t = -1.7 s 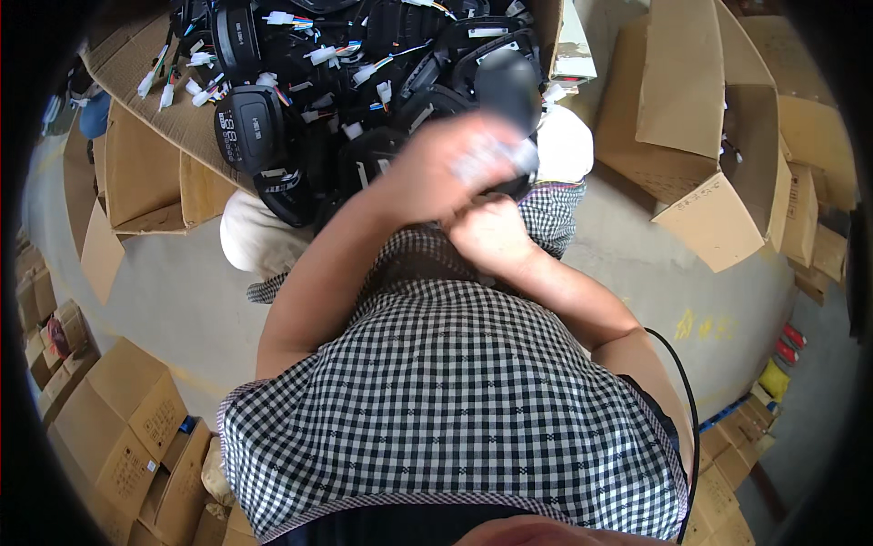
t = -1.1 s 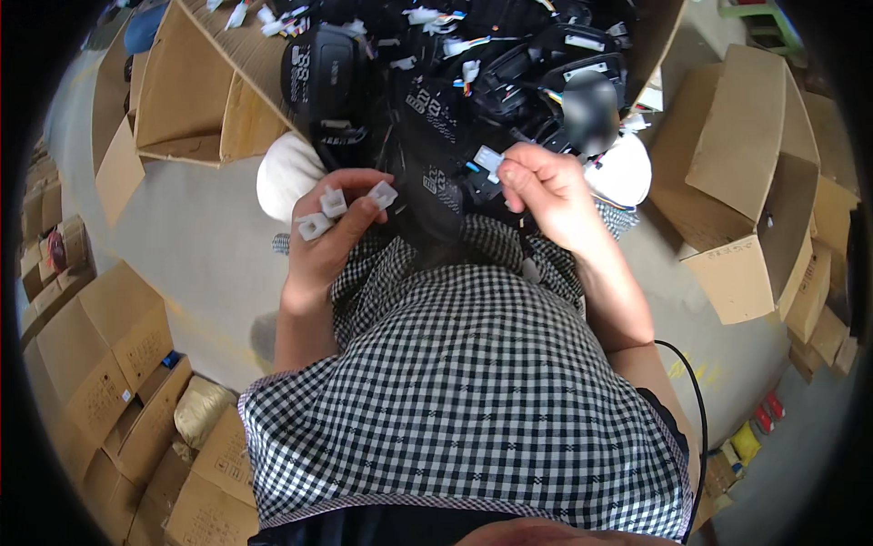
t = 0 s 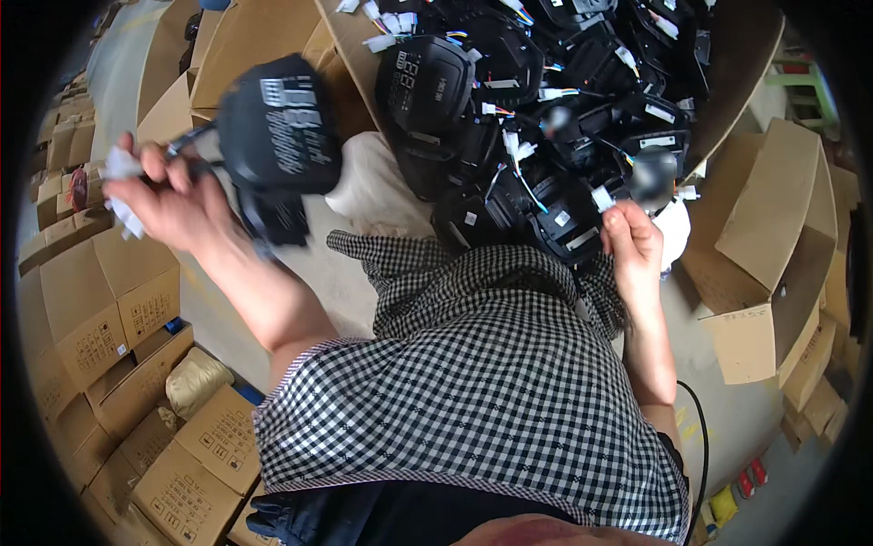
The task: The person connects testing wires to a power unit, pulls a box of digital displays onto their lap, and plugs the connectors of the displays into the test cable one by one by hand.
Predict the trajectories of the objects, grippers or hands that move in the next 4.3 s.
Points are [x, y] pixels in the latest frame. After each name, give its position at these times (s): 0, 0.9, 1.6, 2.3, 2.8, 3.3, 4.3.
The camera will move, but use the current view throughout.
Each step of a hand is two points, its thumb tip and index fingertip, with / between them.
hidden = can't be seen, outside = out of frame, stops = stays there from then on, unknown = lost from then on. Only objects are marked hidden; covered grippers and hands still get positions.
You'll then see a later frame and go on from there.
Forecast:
test cable with white plug: [603, 199] [627, 174] [587, 237] [626, 252] [596, 174] [559, 249] [552, 258]
black digital display with white connector: hidden [612, 136] [559, 168] [559, 184] [534, 173] [478, 193] [457, 205]
black digital display with white connector: hidden [641, 157] [641, 157] [641, 157] [642, 147] [602, 175] [586, 183]
left hand: [111, 188]/[138, 132] [545, 145]/[567, 131] [558, 244]/[558, 227] [560, 261]/[567, 250] [516, 215]/[520, 191] [540, 257]/[576, 228] [513, 253]/[540, 243]
right hand: [606, 212]/[596, 219] [629, 187]/[637, 182] [594, 248]/[586, 269] [634, 260]/[624, 269] [610, 199]/[609, 197] [574, 252]/[559, 256] [567, 257]/[561, 280]

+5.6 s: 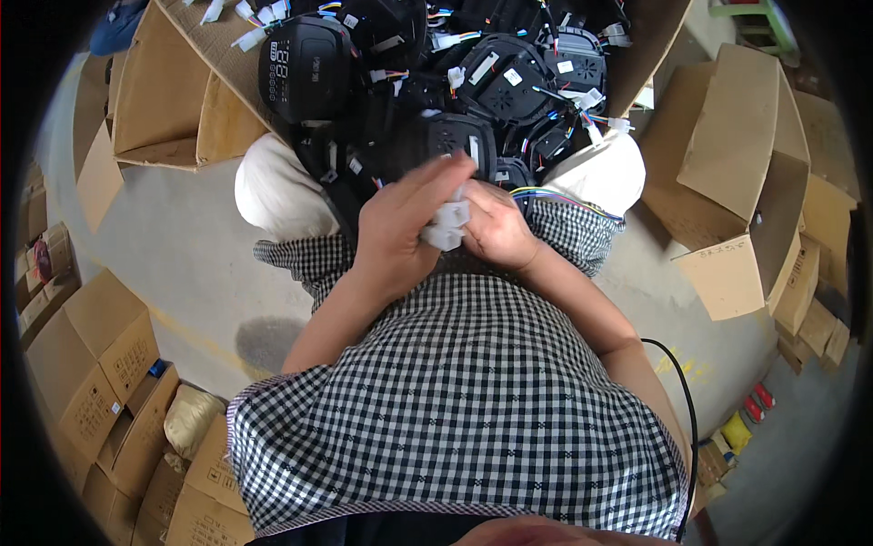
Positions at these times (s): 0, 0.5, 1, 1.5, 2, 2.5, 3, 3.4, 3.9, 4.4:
test cable with white plug: hidden hidden [494, 209] [476, 243] [553, 105] [471, 164] [478, 200] [491, 181] [465, 219] [486, 209]
black digital display with white connector: [341, 191] [364, 189] [356, 211] [354, 212] [341, 159] [335, 192] [342, 182] [335, 191] [339, 204] [318, 185]
black digital display with white connector: [443, 143] [409, 156] [391, 169] [392, 168] hidden hidden hidden hidden hidden hidden
black digital display with white connector: [502, 78] [472, 105] [477, 152] [472, 149] [488, 132] hidden hidden hidden hidden hidden
black digital display with white connector: hidden hidden [502, 78] [502, 78] [502, 78] [463, 118] [480, 125] [479, 132] [466, 141] [467, 120]
left hand: [439, 214]/[464, 167] [471, 271]/[498, 254] [476, 231]/[472, 208] [466, 249]/[476, 232] [444, 201]/[438, 175] [435, 206]/[459, 168] [466, 196]/[497, 162] [435, 199]/[451, 173] [437, 234]/[448, 213] [418, 179]/[420, 150]
right hand: [453, 207]/[454, 201] [438, 208]/[435, 191] [506, 218]/[508, 225] [489, 245]/[489, 247] [558, 116]/[543, 117] [481, 171]/[479, 161] [467, 205]/[455, 189] [502, 195]/[494, 204] [477, 217]/[475, 240] [496, 225]/[490, 231]

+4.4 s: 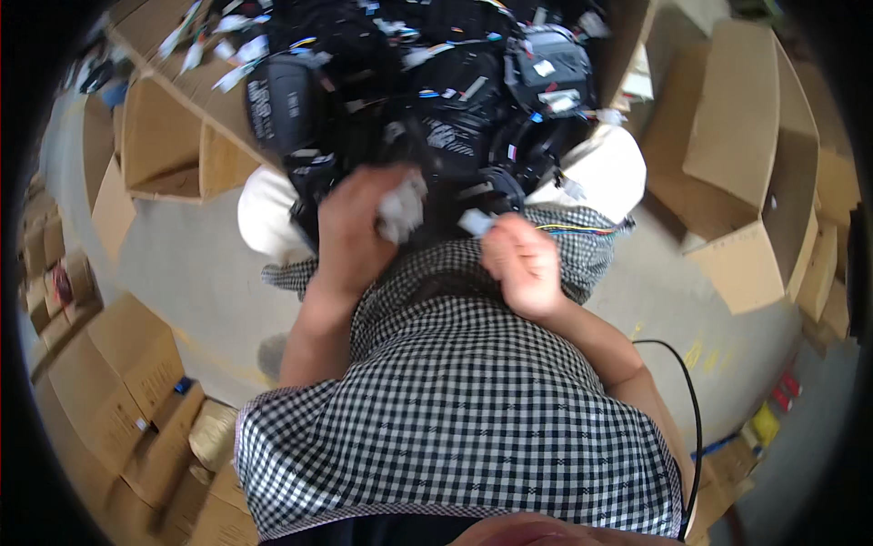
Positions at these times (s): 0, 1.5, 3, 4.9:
test cable with white plug: [476, 222] [476, 150] [457, 230] [471, 129]
black digital display with white connector: hidden [396, 210] [442, 169] [297, 249]
left hand: [406, 198]/[404, 170] [372, 151]/[355, 126] [439, 234]/[450, 216] [249, 255]/[252, 236]
right hand: [487, 237]/[482, 243] [487, 163]/[482, 176] [465, 226]/[470, 243] [473, 155]/[465, 157]

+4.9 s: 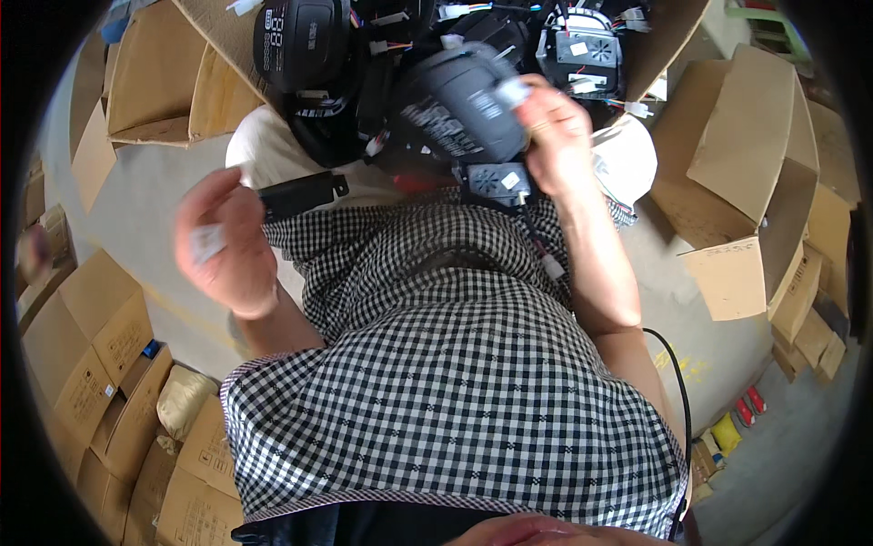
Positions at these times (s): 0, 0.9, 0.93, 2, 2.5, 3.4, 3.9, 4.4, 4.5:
test cable with white plug: [513, 93] [561, 79] [553, 77] [478, 202] [529, 106] [478, 209] [469, 218] [497, 187] [495, 192]
black digital display with white connector: [457, 106] [511, 113] [508, 109] [495, 150] [468, 148] [387, 166] [398, 172] hidden hidden
left hand: [244, 196]/[250, 173] [396, 71]/[414, 55] [398, 76]/[412, 56] [456, 203]/[460, 194] [381, 190]/[386, 162] [462, 209]/[481, 164] [468, 206]/[490, 146] [466, 195]/[474, 167] [465, 203]/[477, 173]
right hand: [511, 119]/[501, 120] [576, 85]/[562, 89] [565, 82]/[552, 87] [505, 205]/[496, 205] [527, 127]/[524, 131] [497, 209]/[500, 192] [479, 227]/[481, 219] [514, 189]/[507, 210] [513, 193]/[507, 215]

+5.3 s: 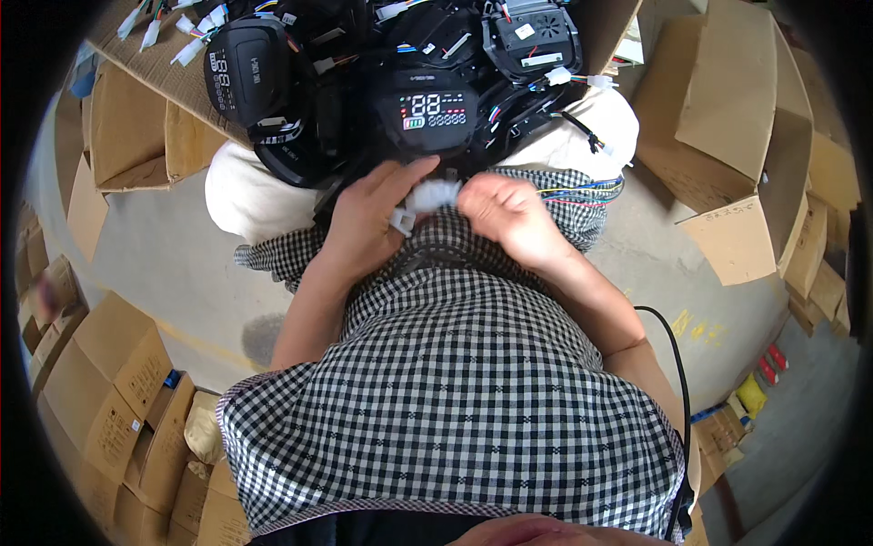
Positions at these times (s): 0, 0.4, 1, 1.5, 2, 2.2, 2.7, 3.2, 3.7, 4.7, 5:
test cable with white plug: [447, 195] [478, 95] [457, 76] [371, 179] [463, 182] [472, 181] [469, 169] [495, 189] [502, 161] [506, 178] [499, 209]
black digital display with white connector: [428, 113] [186, 114] hidden hidden hidden hidden hidden hidden hidden hidden hidden
dark translucent display cover: hidden [404, 101] [414, 96] [275, 126] [108, 91] [109, 77] [124, 68] [114, 68] hidden hidden hidden
black digital display with white connector: hidden [407, 157] [407, 157] [407, 157] [407, 157] [407, 157] [407, 157] [407, 157] [407, 157] [437, 113] [436, 121]
left hand: [420, 206]/[428, 169] [51, 306]/[56, 253] [175, 118]/[167, 117] [240, 158]/[255, 113] [114, 115]/[98, 120] [114, 96]/[101, 104] [122, 97]/[115, 98] [116, 85]/[105, 97] [99, 94]/[79, 105] [461, 207]/[472, 163] [453, 226]/[460, 202]
right hand: [470, 183]/[470, 207] [485, 110]/[480, 118] [469, 88]/[467, 93] [405, 179]/[391, 164] [484, 185]/[485, 176] [487, 191]/[491, 181] [483, 186]/[489, 178] [504, 197]/[512, 191] [520, 176]/[519, 163] [518, 188]/[510, 187] [511, 213]/[508, 227]

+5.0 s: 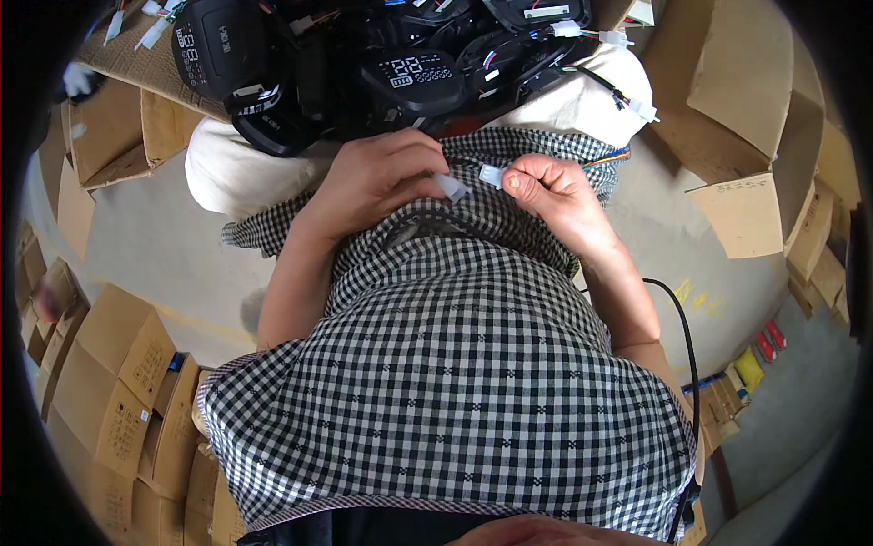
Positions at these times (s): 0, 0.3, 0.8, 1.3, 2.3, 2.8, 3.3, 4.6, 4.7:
test cable with white plug: [491, 175] [479, 165] [469, 159] [446, 157] [479, 140] [499, 131] [493, 144] [519, 77] [428, 139]
black digital display with white connector: [415, 79] [413, 80] [409, 86] [410, 97] [358, 128] [360, 137] [361, 137] [338, 108] [346, 102]
black digital display with white connector: hidden hidden hidden hidden [428, 69] [416, 66] [422, 67] [445, 80] [426, 65]
left hand: [440, 195]/[447, 167] [447, 173]/[434, 151] [444, 168]/[432, 148] [445, 172]/[432, 149] [429, 150]/[436, 103] [447, 155]/[453, 127] [463, 152]/[469, 123] [339, 200]/[322, 179] [381, 177]/[362, 153]
right hand: [504, 180]/[502, 194] [498, 157]/[495, 185] [492, 145]/[489, 173] [458, 158]/[460, 170] [430, 147]/[416, 135] [511, 139]/[506, 155] [514, 145]/[507, 171] [511, 105]/[517, 89] [466, 151]/[467, 137]

